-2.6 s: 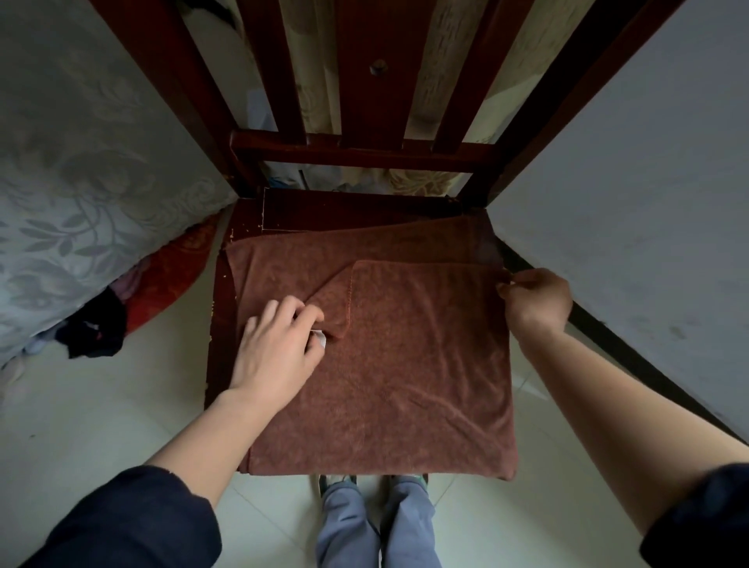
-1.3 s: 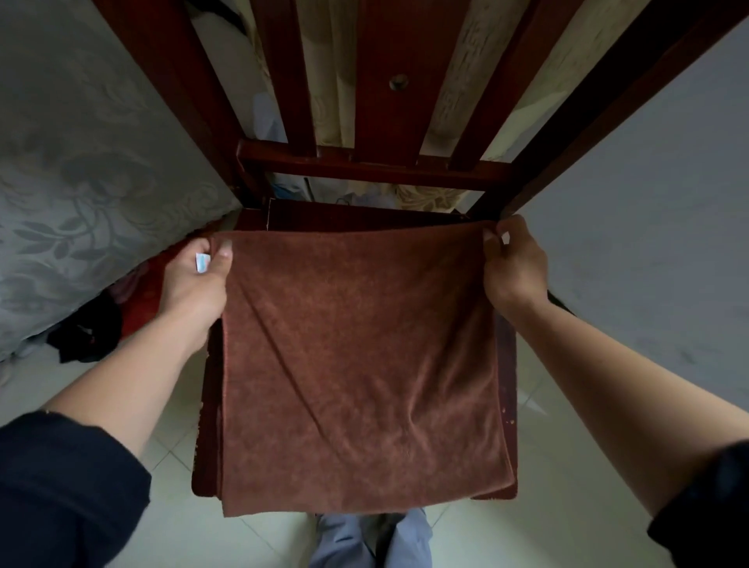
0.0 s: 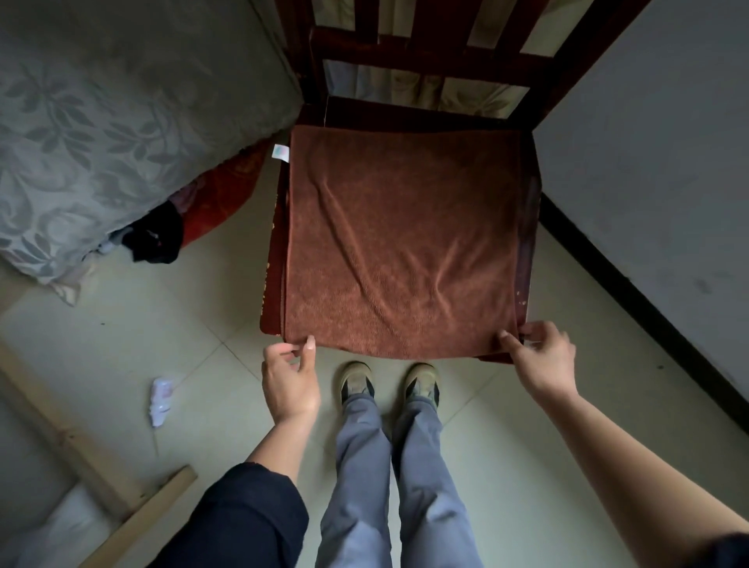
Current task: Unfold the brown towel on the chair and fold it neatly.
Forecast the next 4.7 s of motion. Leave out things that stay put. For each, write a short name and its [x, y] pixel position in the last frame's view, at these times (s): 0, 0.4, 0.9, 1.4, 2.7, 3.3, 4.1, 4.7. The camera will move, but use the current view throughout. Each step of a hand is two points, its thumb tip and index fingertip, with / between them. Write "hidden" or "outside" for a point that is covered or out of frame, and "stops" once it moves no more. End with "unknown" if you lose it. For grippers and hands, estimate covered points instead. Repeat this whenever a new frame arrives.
brown towel: [405, 241] [405, 244] [404, 245] [403, 259] [410, 221] [403, 212] [401, 212] [400, 225]
left hand: [307, 337]/[295, 351] [302, 339]/[292, 349] [309, 349]/[294, 348] [259, 347]/[261, 373] [281, 189]/[273, 185] [292, 174]/[276, 172] [286, 254]/[279, 258] [324, 241]/[305, 212]
right hand: [499, 331]/[515, 332] [497, 345]/[508, 355] [495, 347]/[495, 353] [533, 345]/[530, 355] [550, 192]/[544, 195] [518, 167]/[518, 174] [519, 262]/[525, 269] [512, 213]/[521, 204]

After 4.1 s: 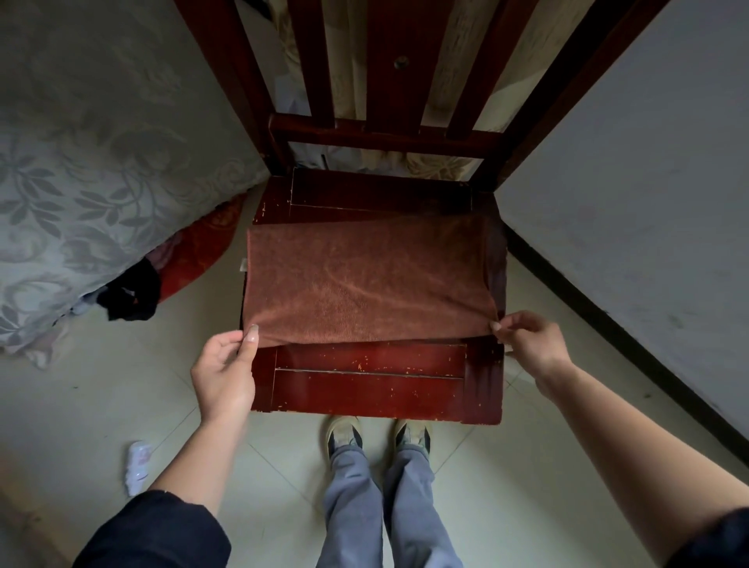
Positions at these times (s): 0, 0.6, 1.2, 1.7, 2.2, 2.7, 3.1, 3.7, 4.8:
brown towel: [370, 281] [370, 294] [369, 292] [365, 296] [310, 297] [301, 294] [308, 299] [304, 304] [297, 314]
left hand: [255, 332]/[249, 335] [294, 316]/[274, 288] [347, 322]/[286, 266] [297, 324]/[235, 306] [275, 325]/[270, 326] [241, 314]/[259, 314] [278, 305]/[256, 303] [261, 318]/[249, 311] [257, 325]/[234, 326]
right hand: [491, 324]/[496, 331] [479, 276]/[488, 265] [469, 241]/[485, 246] [446, 307]/[454, 293] [311, 286]/[312, 293] [281, 319]/[275, 325] [345, 287]/[369, 288] [342, 286]/[366, 292] [333, 328]/[357, 311]

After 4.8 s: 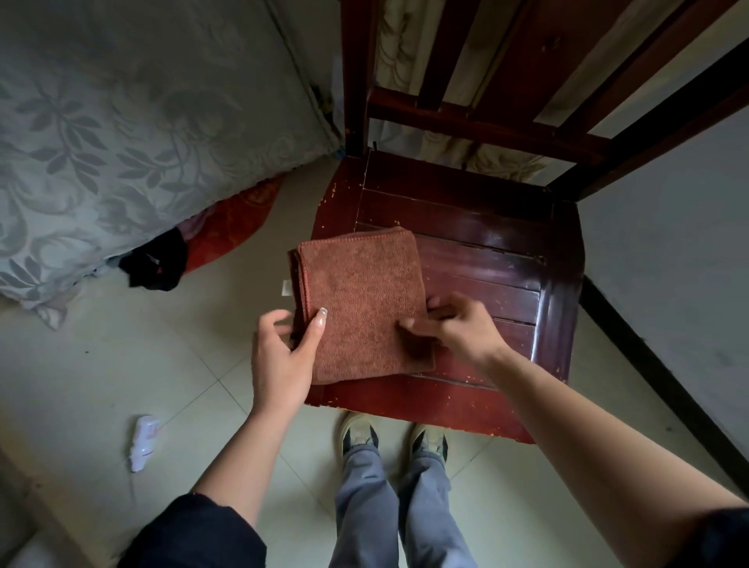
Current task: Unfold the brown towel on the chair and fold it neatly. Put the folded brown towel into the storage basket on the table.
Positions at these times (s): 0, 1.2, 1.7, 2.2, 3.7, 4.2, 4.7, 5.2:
brown towel: [362, 306] outside hidden hidden hidden hidden hidden hidden
left hand: [322, 313]/[290, 310] outside unknown
right hand: [402, 325]/[423, 310] outside unknown

